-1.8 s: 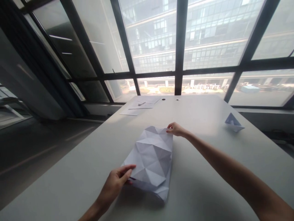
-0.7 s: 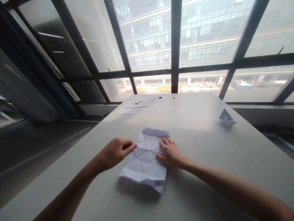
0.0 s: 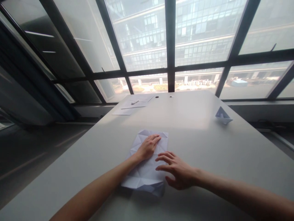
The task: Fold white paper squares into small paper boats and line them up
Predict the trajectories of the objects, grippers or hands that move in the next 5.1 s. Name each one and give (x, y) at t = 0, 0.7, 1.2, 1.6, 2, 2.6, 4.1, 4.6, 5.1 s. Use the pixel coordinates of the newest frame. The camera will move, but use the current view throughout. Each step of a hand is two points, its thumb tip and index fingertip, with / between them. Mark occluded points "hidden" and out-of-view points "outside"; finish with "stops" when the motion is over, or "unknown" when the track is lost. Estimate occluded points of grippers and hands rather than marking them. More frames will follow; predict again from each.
creased white paper sheet: (147, 160) (148, 161) (148, 161) (145, 161) (145, 158) (129, 162) stops
white origami boat paper: (223, 117) (223, 117) (223, 117) (223, 117) (223, 117) (223, 117) (189, 145) (189, 143) (190, 142)
left hand: (157, 142)/(162, 138) (157, 142)/(162, 138) (156, 143)/(162, 138) (156, 142)/(163, 138) (175, 129)/(175, 131) (172, 130)/(170, 135) (181, 142)/(180, 138) (178, 133)/(176, 128) (180, 133)/(181, 132)
right hand: (167, 179)/(155, 171) (162, 185)/(158, 185) (163, 196)/(160, 189) (160, 192)/(154, 178) (159, 194)/(155, 179) (226, 120)/(230, 115) (195, 136)/(194, 138) (206, 130)/(205, 133) (198, 133)/(195, 136)

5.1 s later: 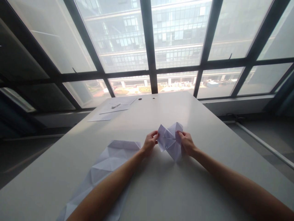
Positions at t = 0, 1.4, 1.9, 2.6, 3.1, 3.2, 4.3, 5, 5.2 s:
white origami boat paper: (171, 141) (173, 131) (176, 134) (180, 147) (180, 166) (178, 162) (177, 153) (174, 146) (174, 145)
left hand: (161, 133)/(163, 132) (161, 136)/(157, 125) (162, 138)/(157, 126) (162, 136)/(163, 132) (159, 137)/(163, 134) (162, 141)/(166, 136) (168, 151)/(170, 139) (172, 163)/(171, 140) (173, 165)/(175, 142)
right hand: (177, 131)/(175, 135) (185, 126)/(184, 129) (188, 126)/(188, 129) (195, 126)/(196, 123) (177, 145)/(173, 136) (177, 142)/(175, 134) (180, 137)/(181, 129) (178, 138)/(179, 133) (178, 138)/(178, 133)

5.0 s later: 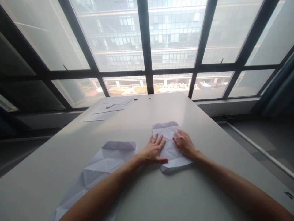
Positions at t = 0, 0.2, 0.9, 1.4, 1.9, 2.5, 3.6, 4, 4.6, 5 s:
white origami boat paper: (170, 145) (170, 145) (171, 145) (171, 147) (171, 147) (169, 151) stops
left hand: (167, 162)/(167, 140) (169, 164)/(171, 142) (167, 152)/(167, 138) (167, 152)/(167, 138) (167, 153)/(168, 140) (162, 144)/(163, 139) stops
right hand: (174, 138)/(174, 133) (174, 138)/(173, 133) (169, 147)/(168, 135) (168, 144)/(167, 134) (169, 144)/(169, 134) (173, 140)/(173, 133) (170, 144)/(170, 134) (174, 138)/(173, 130) (171, 144)/(168, 136) (177, 135)/(177, 129)

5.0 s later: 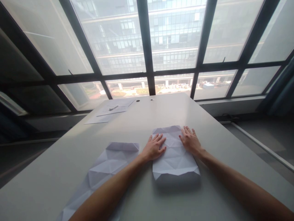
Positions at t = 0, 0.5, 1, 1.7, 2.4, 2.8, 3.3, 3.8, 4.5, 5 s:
white origami boat paper: (173, 152) (173, 153) (172, 152) (172, 153) (172, 153) (173, 153) (173, 153) (173, 153) (175, 146) (169, 141)
right hand: (180, 136)/(180, 130) (172, 146)/(169, 137) (179, 137)/(176, 131) (179, 138)/(179, 132) (179, 138)/(179, 132) (179, 138)/(176, 130) (172, 146)/(167, 139) (172, 146)/(168, 139) (178, 139)/(176, 135) (172, 145)/(169, 139)

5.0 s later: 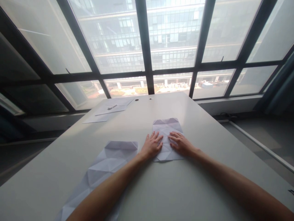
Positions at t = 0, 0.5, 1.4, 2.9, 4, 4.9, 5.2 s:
left hand: (162, 143)/(163, 136) (162, 144)/(163, 136) (162, 144)/(163, 136) (164, 146)/(165, 137) (162, 142)/(165, 140) (160, 138)/(161, 140) (158, 137)/(160, 138)
right hand: (171, 144)/(167, 137) (173, 140)/(173, 132) (174, 140)/(173, 132) (171, 145)/(168, 137) (172, 144)/(168, 138) (175, 139)/(173, 137) (177, 136)/(176, 136)

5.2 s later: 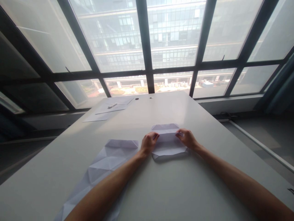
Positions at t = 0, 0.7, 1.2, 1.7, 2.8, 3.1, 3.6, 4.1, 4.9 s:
white origami boat paper: (168, 139) (169, 137) (170, 135) (171, 137) (170, 135) (171, 139) (171, 144) (170, 147) (171, 147)
left hand: (159, 135)/(160, 137) (157, 134)/(154, 125) (157, 132)/(158, 130) (158, 133)/(160, 131) (159, 140)/(163, 136) (163, 147)/(169, 141) (167, 147)/(169, 145) (167, 148)/(170, 136) (168, 148)/(168, 137)
right hand: (177, 134)/(176, 135) (180, 129)/(179, 123) (182, 127)/(185, 118) (182, 127)/(185, 119) (180, 131)/(181, 124) (180, 133)/(178, 127) (174, 140)/(171, 137) (170, 152)/(166, 135) (173, 141)/(173, 130)

